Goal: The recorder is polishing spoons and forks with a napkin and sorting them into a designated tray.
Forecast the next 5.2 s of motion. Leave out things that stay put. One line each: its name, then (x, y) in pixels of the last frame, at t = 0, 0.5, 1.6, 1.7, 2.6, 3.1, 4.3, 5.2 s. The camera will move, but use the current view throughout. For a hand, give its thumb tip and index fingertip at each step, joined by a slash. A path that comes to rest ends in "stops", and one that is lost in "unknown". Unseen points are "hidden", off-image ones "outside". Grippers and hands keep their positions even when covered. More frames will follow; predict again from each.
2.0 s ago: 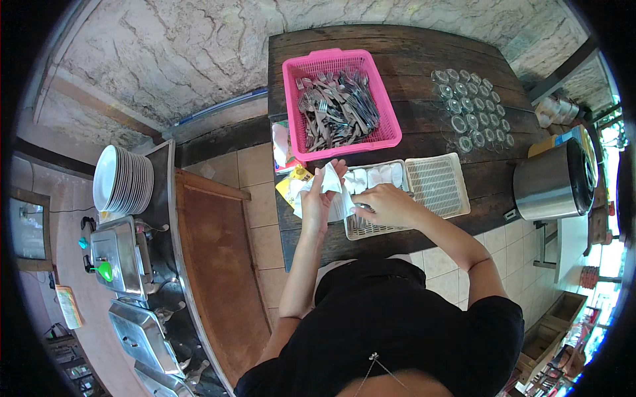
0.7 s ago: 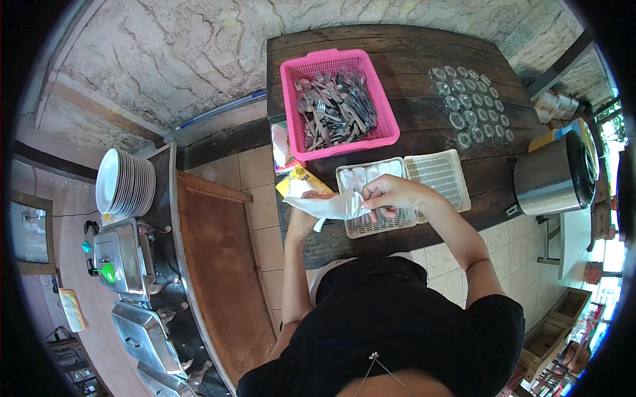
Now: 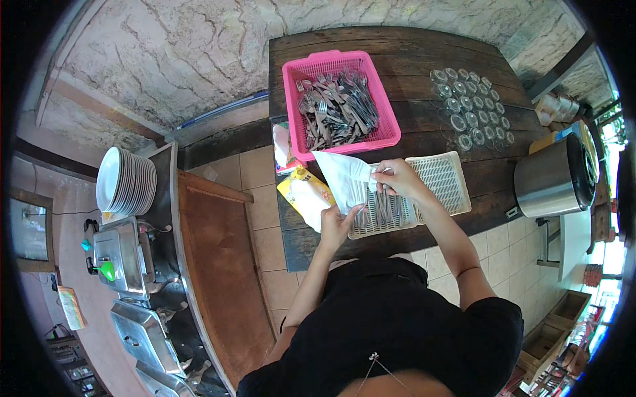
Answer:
white paper napkin: (346, 179) (329, 191) (344, 192) (345, 195) (345, 204) (342, 211) (349, 187) (375, 198)
metal spoon and fork set: (384, 175) (381, 195) (373, 205) (373, 206) (375, 216) (381, 215) (368, 205) (379, 214)
left hand: (356, 207)/(356, 205) (347, 190)/(353, 189) (323, 210)/(320, 202) (321, 210)/(321, 203) (306, 189)/(307, 173) (343, 205)/(347, 201) (353, 205)/(352, 200) (367, 204)/(371, 194)
right hand: (372, 176)/(374, 180) (364, 195)/(368, 190) (365, 208)/(373, 209) (365, 210)/(374, 211) (367, 218)/(377, 220) (371, 220)/(379, 221) (366, 203)/(368, 189) (378, 203)/(383, 193)

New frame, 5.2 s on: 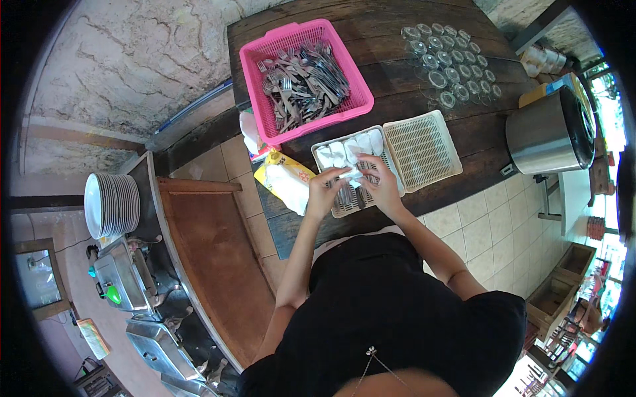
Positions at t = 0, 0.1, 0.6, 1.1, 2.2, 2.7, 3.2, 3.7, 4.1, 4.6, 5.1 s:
white paper napkin: (353, 174) (355, 169) (370, 147) (366, 146) (352, 151) stops
metal spoon and fork set: (358, 192) (358, 190) (374, 170) (371, 172) (361, 175) stops
white paper napkin: hidden hidden (289, 190) (289, 190) (288, 183) (290, 168) (309, 153) (298, 159) (302, 149) (308, 158) (300, 152)
left hand: (347, 180)/(349, 169) (352, 172)/(352, 164) (364, 154)/(361, 151) (365, 155)/(361, 153) (300, 207)/(287, 186) (296, 186)/(265, 179) (316, 184)/(322, 181) (284, 175)/(292, 166) (272, 188)/(279, 176) (258, 190)/(265, 180) (327, 183)/(320, 174)
right hand: (358, 178)/(362, 166) (360, 173)/(362, 160) (372, 150)/(374, 143) (374, 149)/(376, 142) (310, 193)/(307, 187) (308, 173)/(310, 171) (327, 153)/(327, 154) (328, 158)/(323, 157) (343, 138)/(337, 138) (359, 131)/(348, 133) (301, 179)/(296, 174)

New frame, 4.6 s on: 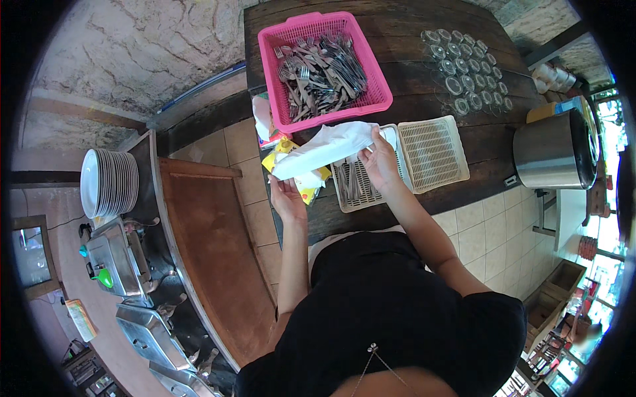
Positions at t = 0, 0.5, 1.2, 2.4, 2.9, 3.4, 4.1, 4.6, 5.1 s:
white paper napkin: (323, 149) (316, 142) (309, 154) (299, 142) (299, 143) (295, 142) (296, 134) (300, 126) (298, 133)
metal spoon: hidden hidden hidden hidden hidden (360, 91) (356, 73) (316, 141) (301, 153)
left hand: (268, 178)/(275, 168) (339, 177)/(333, 167) (286, 167)/(295, 154) (289, 152)/(294, 144) (295, 147)/(295, 143) (296, 146)/(295, 143) (289, 140)/(296, 137) (313, 137)/(317, 134) (294, 145)/(299, 144)
right hand: (378, 128)/(366, 129) (320, 170)/(313, 164) (334, 164)/(329, 160) (355, 98)/(355, 97) (360, 90)/(361, 94) (360, 109)/(365, 101) (376, 49)/(376, 44) (318, 110)/(318, 105) (315, 78)/(318, 72)

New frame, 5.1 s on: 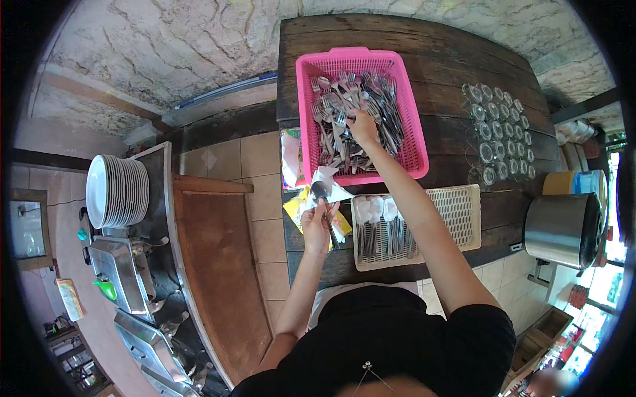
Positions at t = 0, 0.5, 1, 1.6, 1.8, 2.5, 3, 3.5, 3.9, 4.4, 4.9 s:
white paper napkin: (326, 187) (325, 186) (343, 192) (322, 197) (322, 199) (330, 204) (335, 213) (331, 215) (332, 218) (338, 199) (359, 238)
metal spoon: (326, 210) (322, 208) (352, 224) (327, 220) (326, 225) (333, 226) (346, 227) (347, 225) (357, 227) (393, 203) (415, 226)
metal fork: (346, 121) (386, 144) (360, 224) (326, 217) (325, 222) (332, 224) (344, 225) (345, 222) (355, 224) (391, 200) (415, 226)
left hand: (320, 201)/(326, 200) (311, 200)/(320, 201) (346, 207)/(352, 206) (317, 208)/(325, 208) (311, 213)/(319, 210) (319, 214)/(331, 215) (314, 225)/(328, 223) (336, 219)/(342, 209) (349, 219)/(356, 218) (309, 225)/(309, 213) (348, 240)/(350, 210)
right hand: (348, 119)/(352, 112) (387, 127)/(392, 124) (351, 195)/(359, 190) (339, 245)/(344, 233) (340, 249)/(346, 236) (348, 241)/(351, 232) (351, 237)/(357, 215) (352, 237)/(351, 214) (358, 226)/(362, 208) (386, 202)/(387, 194) (393, 239)/(378, 231)

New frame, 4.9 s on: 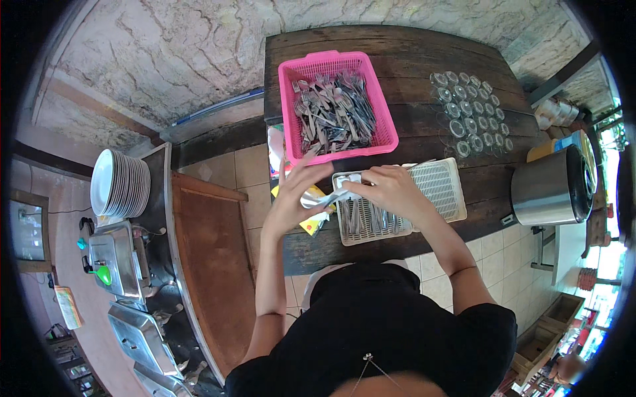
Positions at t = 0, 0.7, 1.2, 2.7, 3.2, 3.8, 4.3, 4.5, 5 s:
white paper napkin: (333, 193) (336, 181) (341, 198) (333, 184) (333, 208) (343, 192) (331, 206) (340, 196) (330, 212)
metal spoon: (383, 176) hidden hidden (377, 192) (373, 206) (382, 191) (384, 208) (383, 208) (370, 213)
metal fork: (383, 176) hidden hidden (377, 192) (373, 206) (382, 191) (384, 208) (383, 208) (370, 213)
left hand: (325, 198)/(322, 166) (353, 197)/(349, 185) (337, 194)/(336, 185) (310, 194)/(286, 158) (328, 202)/(332, 193) (357, 218)/(353, 212) (344, 198)/(347, 198) (339, 192)/(342, 189) (314, 197)/(335, 177)
right hand: (365, 192)/(349, 182) (365, 167)/(352, 153) (353, 191)/(347, 181) (364, 195)/(365, 198) (360, 213)/(362, 217) (367, 191)/(371, 182) (357, 206)/(358, 202) (358, 209)/(361, 203) (357, 221)/(361, 212)

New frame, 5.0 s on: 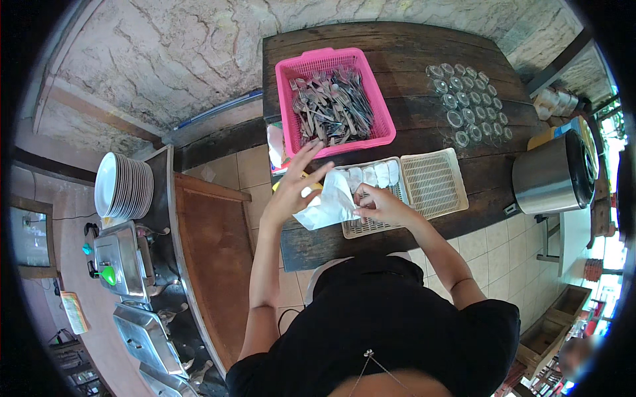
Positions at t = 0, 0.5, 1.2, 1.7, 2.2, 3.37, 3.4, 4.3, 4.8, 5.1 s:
white paper napkin: (330, 203) (332, 204) (334, 181) (334, 183) (349, 188) (370, 177) (371, 177) (368, 175) (356, 179) (356, 179)
metal spoon: (370, 203) (371, 203) (352, 204) (349, 206) (356, 209) (373, 201) (373, 201) (368, 198) (360, 202) (360, 202)
metal fork: (370, 203) (371, 203) (352, 204) (349, 206) (356, 209) (373, 201) (373, 201) (368, 198) (360, 202) (360, 202)
left hand: (313, 190)/(333, 167) (339, 203)/(341, 198) (335, 197)/(335, 193) (338, 198)/(334, 185) (346, 197)/(345, 184) (368, 181)/(363, 178) (368, 181)/(363, 178) (362, 185)/(358, 185) (314, 199)/(301, 189) (313, 204)/(299, 191)
right hand: (357, 212)/(360, 203) (362, 207)/(361, 195) (351, 195)/(351, 183) (346, 198)/(348, 192) (359, 194)/(362, 182) (373, 183)/(374, 176) (373, 183)/(375, 175) (368, 189)/(371, 184) (324, 206)/(327, 190) (319, 204)/(320, 194)

